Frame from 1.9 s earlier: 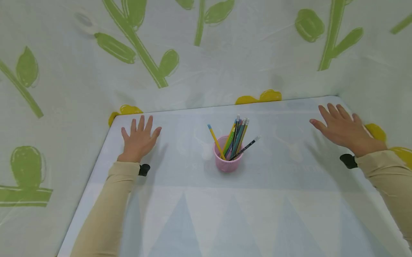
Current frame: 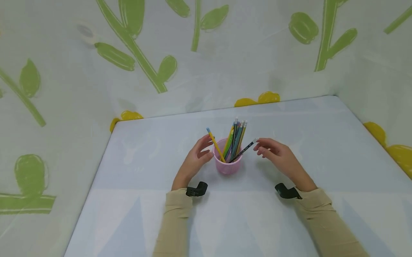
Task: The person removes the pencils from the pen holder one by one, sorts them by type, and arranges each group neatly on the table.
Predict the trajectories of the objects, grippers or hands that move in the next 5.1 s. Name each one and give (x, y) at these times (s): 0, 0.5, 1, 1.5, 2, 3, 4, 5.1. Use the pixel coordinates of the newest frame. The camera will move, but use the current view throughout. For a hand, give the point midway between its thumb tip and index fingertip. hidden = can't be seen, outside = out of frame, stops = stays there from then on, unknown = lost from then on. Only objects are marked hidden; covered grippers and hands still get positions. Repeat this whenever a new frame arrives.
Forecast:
black and white striped pencil: (243, 151) (241, 148) (243, 147) (248, 146) (251, 145) (268, 146) (256, 135) (252, 136)

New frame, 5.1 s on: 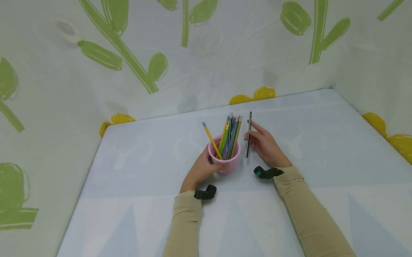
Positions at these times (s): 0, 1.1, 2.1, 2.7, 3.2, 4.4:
right hand: (248, 126) (241, 131) (245, 129) (239, 135) (240, 137) (249, 126)

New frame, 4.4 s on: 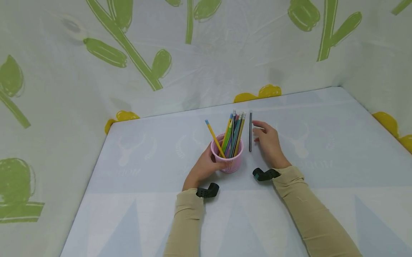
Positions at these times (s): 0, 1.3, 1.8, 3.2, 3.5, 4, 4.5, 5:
left hand: (227, 150) (227, 150) (225, 149) (217, 137) (219, 136) (220, 140) (214, 143) (211, 142)
right hand: (253, 124) (237, 130) (231, 139) (227, 147) stops

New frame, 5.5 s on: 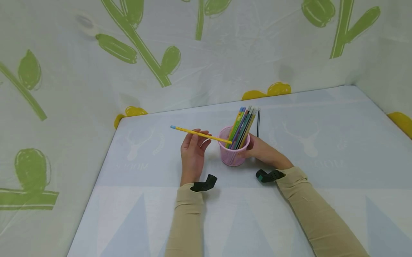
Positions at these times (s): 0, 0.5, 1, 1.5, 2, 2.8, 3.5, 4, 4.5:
yellow pencil with blue eraser: (201, 135) (191, 138) (193, 140) (184, 141) (182, 141) stops
left hand: (197, 132) (185, 130) (188, 133) (181, 135) (180, 138) (179, 141) (182, 140) stops

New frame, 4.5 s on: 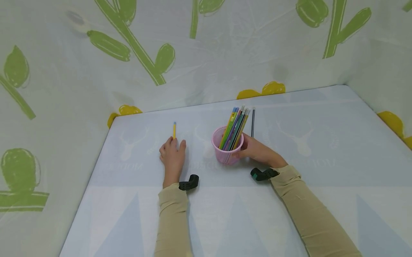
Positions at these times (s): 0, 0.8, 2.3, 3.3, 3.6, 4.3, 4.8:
left hand: (179, 140) (178, 138) (206, 131) (223, 137) stops
right hand: (230, 143) (229, 141) (229, 142) (230, 142) (231, 140) (237, 129) (235, 127)

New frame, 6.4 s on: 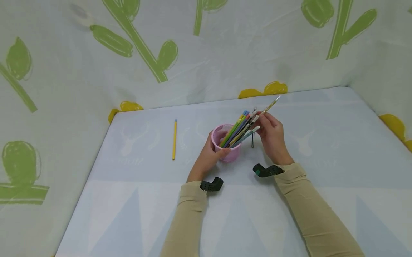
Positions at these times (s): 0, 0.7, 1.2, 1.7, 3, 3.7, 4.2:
yellow and black striped pencil: (261, 115) (273, 113) (274, 117) (264, 124) (265, 128) stops
right hand: (257, 115) (272, 110) (273, 110) (261, 115) (265, 123) (265, 125) (263, 126)

